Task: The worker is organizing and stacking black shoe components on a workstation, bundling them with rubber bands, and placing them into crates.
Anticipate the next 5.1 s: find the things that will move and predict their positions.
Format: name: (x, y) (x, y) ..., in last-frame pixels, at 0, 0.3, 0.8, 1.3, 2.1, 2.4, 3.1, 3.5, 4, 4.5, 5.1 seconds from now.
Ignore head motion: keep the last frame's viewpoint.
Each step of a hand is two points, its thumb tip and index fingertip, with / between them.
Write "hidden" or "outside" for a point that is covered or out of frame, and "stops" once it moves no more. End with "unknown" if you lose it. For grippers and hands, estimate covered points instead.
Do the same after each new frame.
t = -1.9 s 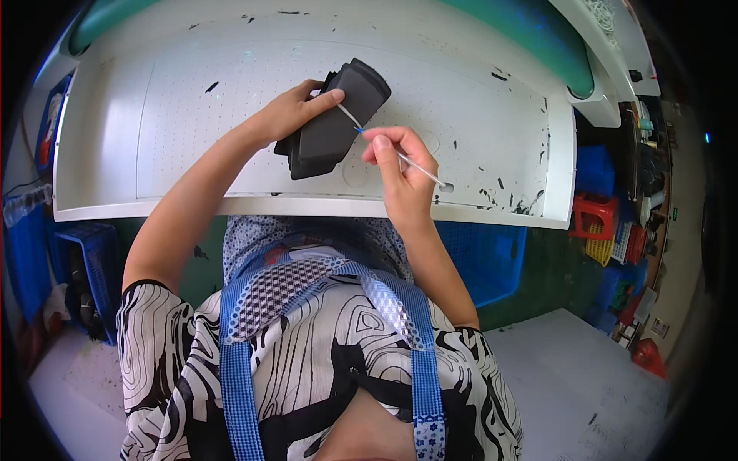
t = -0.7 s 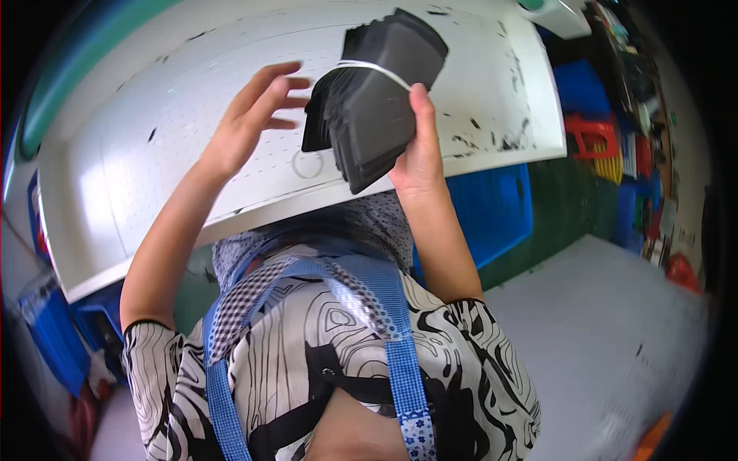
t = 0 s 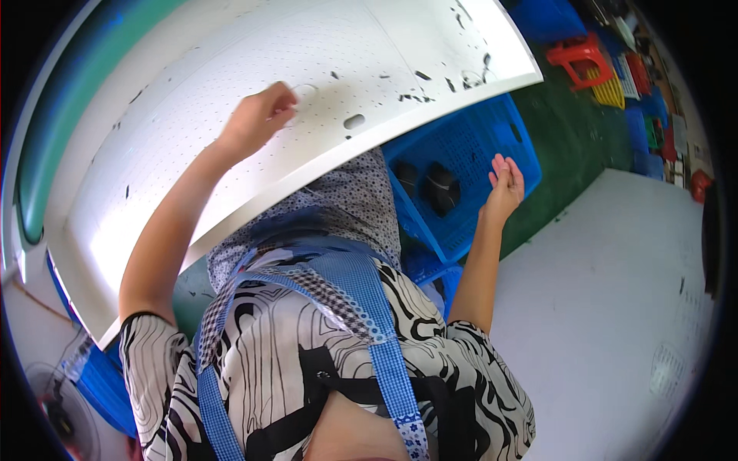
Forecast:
black pedestal fan: (72, 363) (72, 363) (72, 363) (72, 363) (72, 363) (72, 363) (62, 351) (64, 349) (70, 354) (71, 351) (116, 312)
left hand: (292, 109)/(290, 102) (322, 154)/(319, 142) (190, 245)/(176, 241) (216, 255)/(199, 253) (111, 356)/(107, 355) (96, 349)/(98, 358) (79, 348)/(80, 349) (79, 349)/(80, 354) (83, 353)/(85, 357) (77, 343)/(79, 347) (163, 337)/(164, 347)
right hand: (505, 162)/(506, 158) (473, 112)/(458, 93) (247, 235)/(227, 219) (262, 242)/(251, 226) (297, 232)/(281, 216) (302, 253)/(281, 225) (284, 254)/(277, 234) (278, 260)/(272, 238) (282, 258)/(277, 232) (283, 250)/(276, 228) (302, 240)/(298, 217)

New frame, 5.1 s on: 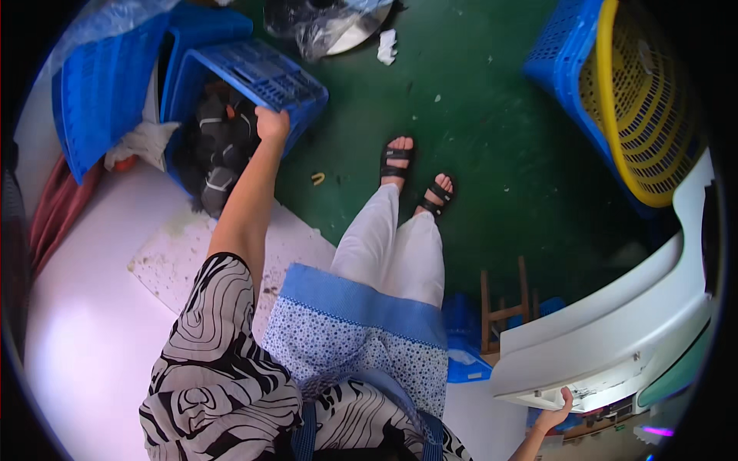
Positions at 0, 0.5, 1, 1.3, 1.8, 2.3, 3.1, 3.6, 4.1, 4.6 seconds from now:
black pedestal fan: (104, 17) (104, 17) (104, 17) (104, 17) outside (149, 19) (149, 112) (136, 118) (81, 163) (81, 163)
blue crate full of black bundles: (242, 121) (265, 168) (268, 179) (263, 178) (248, 188) stops
left hand: (281, 107)/(262, 115) (307, 251)/(301, 232) (324, 194)/(321, 177) (317, 219)/(313, 200) outside (182, 4)/(172, 3) (176, 95)/(165, 88) (179, 89)/(175, 88) (217, 209)/(205, 195) (230, 218)/(223, 207)
right hand: (555, 393)/(565, 386) (559, 400)/(569, 395) (554, 401)/(563, 396) (554, 407)/(563, 402) (552, 399)/(564, 393) (553, 398)/(568, 390) (557, 395)/(570, 386) (556, 388)/(569, 381) (556, 370)/(568, 364) (558, 364)/(567, 362)

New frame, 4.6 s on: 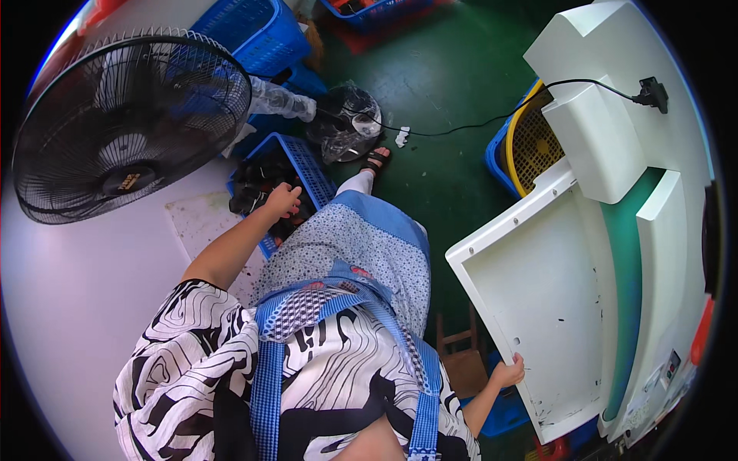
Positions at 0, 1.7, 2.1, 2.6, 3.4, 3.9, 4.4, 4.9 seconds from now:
black pedestal fan: (265, 97) (262, 99) (269, 99) (281, 97) stops
left hand: (301, 189)/(290, 188) (270, 106)/(270, 104) (272, 112)/(274, 103) (260, 117)/(277, 86) (349, 285)/(347, 271) (402, 344)/(401, 337) (392, 364)/(389, 358) (420, 365)/(418, 360)
right hand: (509, 358)/(516, 354) (508, 374)/(519, 372) (508, 371)/(518, 369) (502, 355)/(510, 351) (495, 339)/(510, 333) (457, 373)/(458, 366) (454, 409)/(455, 405) (472, 416)/(474, 413)

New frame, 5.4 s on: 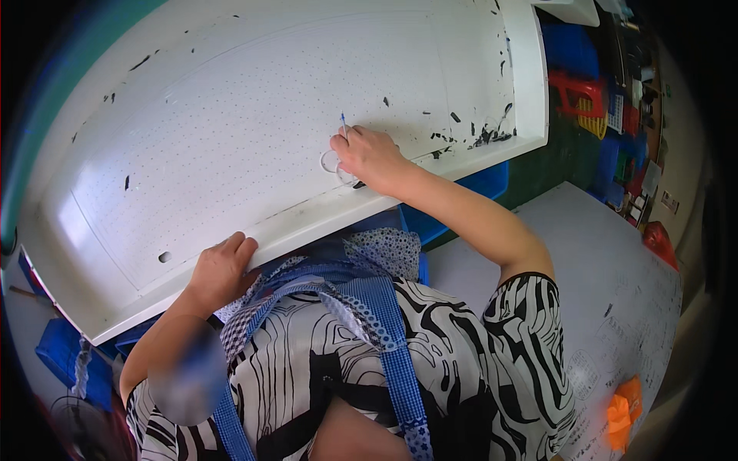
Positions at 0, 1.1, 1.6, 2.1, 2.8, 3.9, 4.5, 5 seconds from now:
thin silver pen with blue tip: (344, 129) hidden hidden (417, 233) (447, 190) (466, 255) (465, 225) hidden
blue basket with a plastic bag: hidden (402, 292) (410, 287) (435, 287) (435, 287) (418, 275) (426, 263) (437, 243)
large light-blue crate: (461, 202) (461, 202) (461, 202) (461, 202) (489, 167) (481, 163) stops
left hand: (251, 276)/(249, 252) (147, 218)/(138, 201) (127, 203)/(116, 190) (165, 222)/(153, 203) (167, 225)/(152, 203) (293, 177)/(319, 140) (308, 177)/(340, 129) (353, 188)/(377, 145)
right hand: (347, 158)/(345, 148) (365, 248)/(380, 249) (390, 236)/(402, 241) (406, 230)/(412, 231) (434, 186)/(442, 187) (448, 246)/(462, 243) (446, 226)/(457, 219) (489, 197)/(486, 189)

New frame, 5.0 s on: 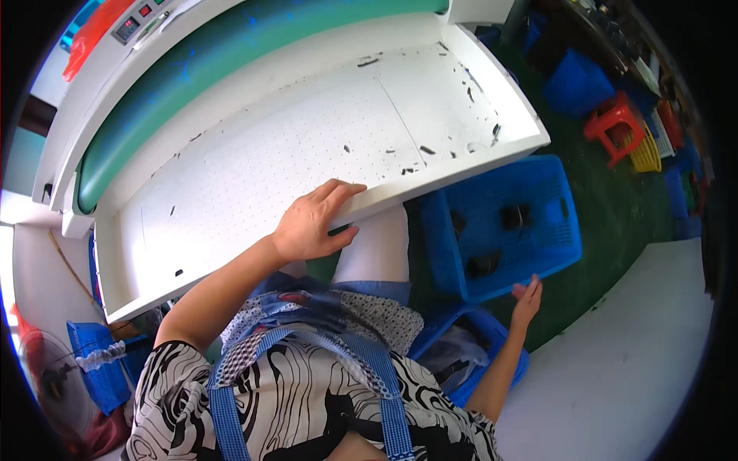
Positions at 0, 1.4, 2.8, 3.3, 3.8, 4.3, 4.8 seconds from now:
thin silver pen with blue tip: hidden (419, 164) (393, 177) (398, 103) (431, 132) (459, 160) (357, 151)
wide stack of black shoe pieces: hidden (246, 150) (287, 202) (270, 146) (269, 121) (236, 214) (201, 242)
stack of black shoe pieces: hidden (347, 122) (366, 194) (362, 105) (414, 100) (431, 176) (299, 175)
stack of black shoe pieces: hidden (409, 89) (409, 89) (409, 89) (443, 120) hidden hidden
left hand: (349, 230)/(362, 188) (217, 205)/(221, 193) (286, 226)/(286, 203) (273, 192)/(271, 177) (285, 176)/(285, 140) (276, 238)/(283, 212) (259, 212)/(258, 194)
right hand: (529, 279)/(526, 273) (423, 156)/(416, 149) (388, 194)/(380, 166) (376, 122)/(380, 106) (410, 91)/(414, 75) (449, 175)/(444, 145) (324, 180)/(308, 156)

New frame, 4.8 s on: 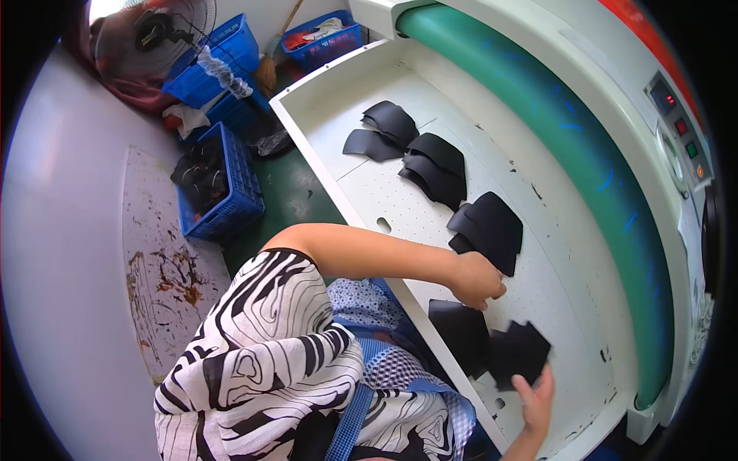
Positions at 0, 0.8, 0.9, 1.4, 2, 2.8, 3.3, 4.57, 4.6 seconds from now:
thin silver pen with blue tip: (534, 372) (517, 228) (509, 248) hidden hidden hidden hidden hidden hidden
black pedestal fan: (217, 69) (217, 69) (217, 69) (217, 69) (217, 69) (217, 69) (217, 69) (200, 74) (200, 78)
stack of black shoe pieces: (518, 353) (495, 227) (480, 242) (502, 193) (439, 157) (430, 138) (428, 151) (438, 210) (436, 207)
curved black shoe piece: (370, 145) (370, 145) (370, 145) (370, 145) (370, 145) (405, 164) hidden hidden hidden
left hand: (476, 310)/(490, 294) (462, 267)/(459, 258) (472, 267)/(466, 261) (440, 204)/(433, 214) (437, 167)/(431, 161) (387, 151)/(391, 139) (412, 143)/(415, 128) (205, 79)/(207, 74) (204, 79)/(205, 76)
right hand: (515, 378)/(532, 347) (501, 229)/(512, 208) (491, 249)/(504, 226) (503, 205)/(501, 185) (442, 161)/(446, 140) (430, 135)/(436, 119) (431, 155)/(428, 136) (447, 216)/(460, 205) (445, 212)/(456, 203)

